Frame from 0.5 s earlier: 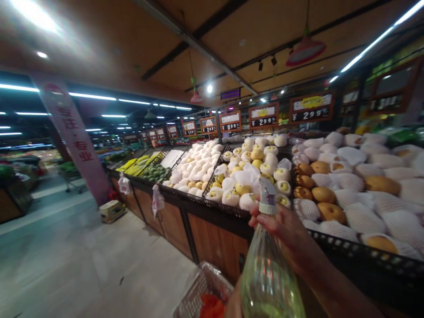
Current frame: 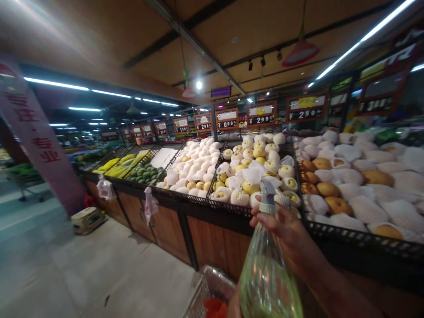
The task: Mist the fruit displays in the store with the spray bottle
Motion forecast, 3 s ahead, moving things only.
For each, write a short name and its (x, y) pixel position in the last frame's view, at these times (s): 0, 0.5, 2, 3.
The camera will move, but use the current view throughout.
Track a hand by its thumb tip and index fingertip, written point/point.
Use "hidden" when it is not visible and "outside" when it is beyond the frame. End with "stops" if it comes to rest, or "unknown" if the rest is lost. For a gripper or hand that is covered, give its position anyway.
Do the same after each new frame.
clear green spray bottle: (268, 263) (260, 256) (295, 214) (308, 217)
right hand: (256, 212)/(255, 213) (244, 204)/(247, 203) (282, 172)/(282, 176) (297, 175)/(294, 180)

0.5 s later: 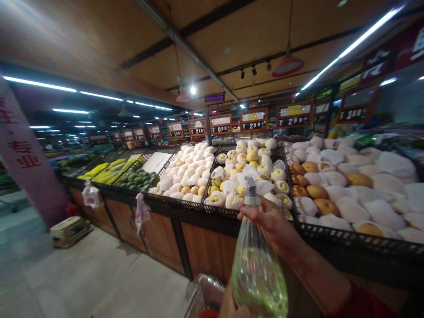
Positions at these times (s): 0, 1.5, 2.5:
clear green spray bottle: (256, 259) (288, 216) (299, 218)
left hand: (256, 308)/(250, 279) (284, 238)/(288, 235) (299, 240)/(299, 220)
right hand: (240, 207)/(243, 207) (275, 175)/(275, 180) (288, 179)/(286, 184)

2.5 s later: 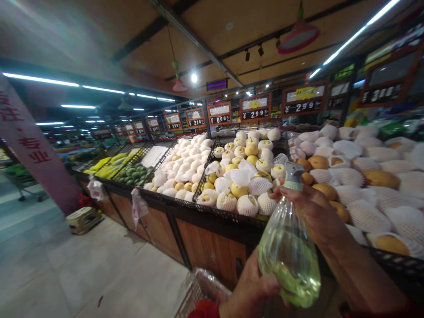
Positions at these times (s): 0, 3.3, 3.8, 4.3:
clear green spray bottle: (290, 243) (106, 181) (123, 173) (131, 171)
right hand: (280, 186)/(277, 192) (109, 171)/(112, 168) (124, 163)/(127, 161) (126, 154)/(129, 154)

